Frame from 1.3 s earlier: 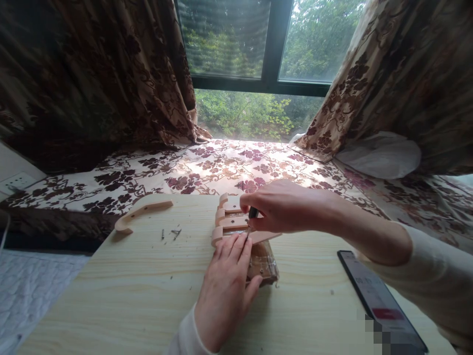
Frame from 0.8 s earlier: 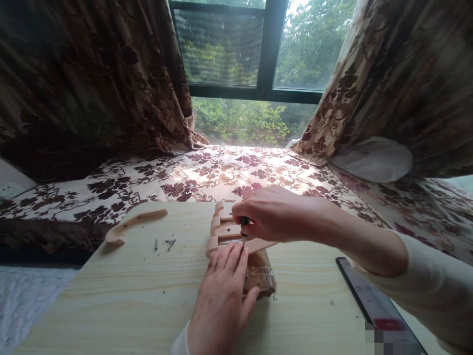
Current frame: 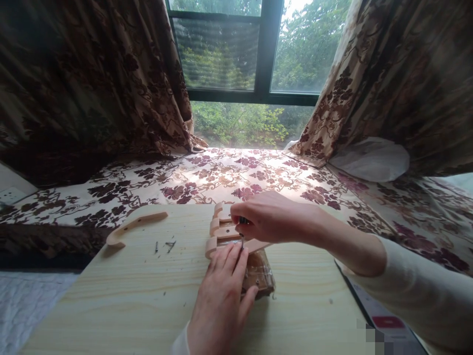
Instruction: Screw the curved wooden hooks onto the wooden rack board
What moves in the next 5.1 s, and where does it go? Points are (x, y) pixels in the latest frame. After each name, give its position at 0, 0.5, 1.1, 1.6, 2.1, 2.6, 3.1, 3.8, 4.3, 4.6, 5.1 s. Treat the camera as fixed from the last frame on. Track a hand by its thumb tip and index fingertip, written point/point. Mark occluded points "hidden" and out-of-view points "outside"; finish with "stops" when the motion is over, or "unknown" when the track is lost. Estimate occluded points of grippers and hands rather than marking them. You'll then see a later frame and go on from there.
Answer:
black-handled screwdriver: (242, 226) (248, 216) (248, 216) (209, 218) (213, 194) (250, 220) (249, 221) (245, 223) (246, 219) (246, 218) (250, 217)
smartphone showing a stopwatch: (377, 310) (377, 310) (367, 294) (353, 284) stops
right hand: (242, 225)/(238, 224) (352, 259)/(349, 229) (363, 306)/(370, 278) (217, 207)/(212, 210) (222, 198)/(223, 197) (250, 230)/(246, 218) (251, 231)/(247, 219) (248, 230)/(247, 225) (247, 226)/(234, 206) (247, 222)/(234, 205) (250, 220)/(239, 212)

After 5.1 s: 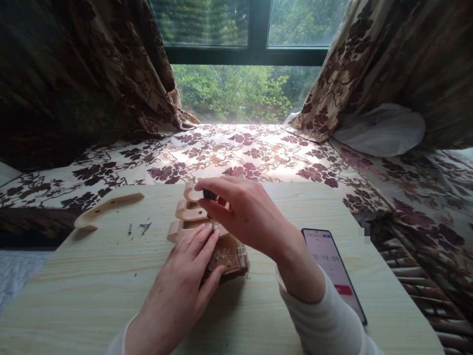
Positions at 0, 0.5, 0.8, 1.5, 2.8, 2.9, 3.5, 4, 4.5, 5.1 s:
black-handled screwdriver: (210, 199) (215, 197) (209, 201) (201, 206) (201, 211) (201, 208) (201, 201) (202, 203) (196, 208) (197, 209)
right hand: (203, 204)/(193, 194) (197, 196)/(208, 199) (191, 204)/(207, 205) (190, 214)/(198, 211) (194, 216)/(199, 217) (194, 213)/(205, 216) (194, 205)/(212, 209) (194, 208)/(206, 208) (191, 214)/(198, 212) (194, 217)/(200, 215)

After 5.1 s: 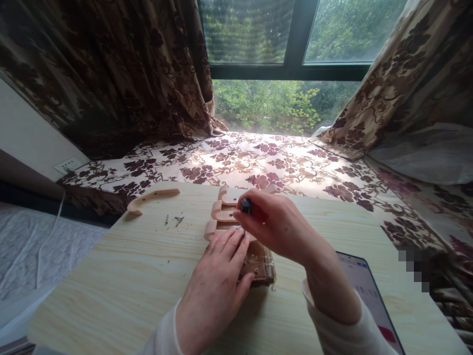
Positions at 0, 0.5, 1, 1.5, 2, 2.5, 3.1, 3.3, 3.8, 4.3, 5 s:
right hand: (238, 216)/(243, 215) (240, 213)/(247, 216) (240, 206)/(253, 213) (238, 208)/(246, 210) (237, 210)/(244, 209) (237, 208)/(254, 216) (233, 215)/(242, 215) (233, 214)/(245, 219) (234, 212)/(241, 214) (236, 211)/(243, 212) (236, 213)/(250, 216)

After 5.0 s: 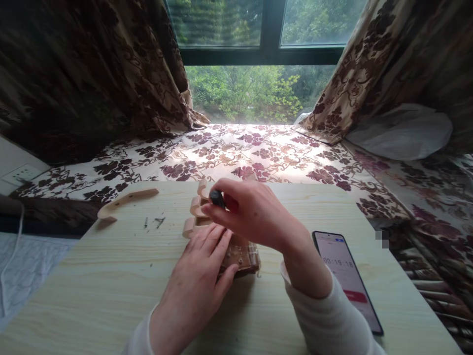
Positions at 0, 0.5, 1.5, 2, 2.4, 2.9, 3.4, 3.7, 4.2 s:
right hand: (208, 208)/(224, 210) (210, 213)/(217, 212) (205, 208)/(212, 207) (204, 211)/(214, 212) (205, 202)/(216, 200) (203, 204)/(212, 199) (204, 203)/(216, 201) (203, 207)/(211, 206) (205, 205)/(214, 205)

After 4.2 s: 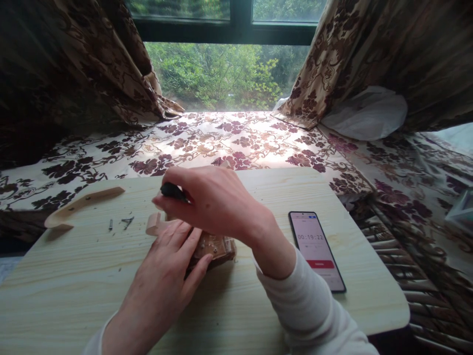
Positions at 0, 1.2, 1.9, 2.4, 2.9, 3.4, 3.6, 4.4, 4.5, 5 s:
black-handled screwdriver: (175, 194) (179, 189) (181, 185) (172, 184) (164, 191) (187, 201) (186, 210) (186, 202) stops
right hand: (155, 200)/(172, 199) (165, 196)/(184, 199) (168, 187)/(179, 193) (159, 184)/(174, 190) (152, 189)/(167, 197) (179, 202)/(184, 205) (192, 211)/(189, 214) (194, 203)/(189, 205) (192, 203)/(190, 203) (186, 204)/(190, 198)

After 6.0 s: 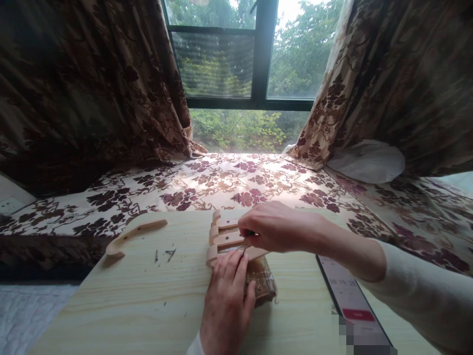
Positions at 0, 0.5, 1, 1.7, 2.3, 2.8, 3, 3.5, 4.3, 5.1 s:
right hand: (252, 236)/(251, 240) (250, 236)/(254, 240) (252, 234)/(251, 239) (247, 235)/(245, 236) (246, 234)/(249, 239) (247, 235)/(248, 239) (244, 234)/(247, 236) (244, 235)/(245, 237) (247, 237)/(248, 240) (241, 235)/(242, 232)

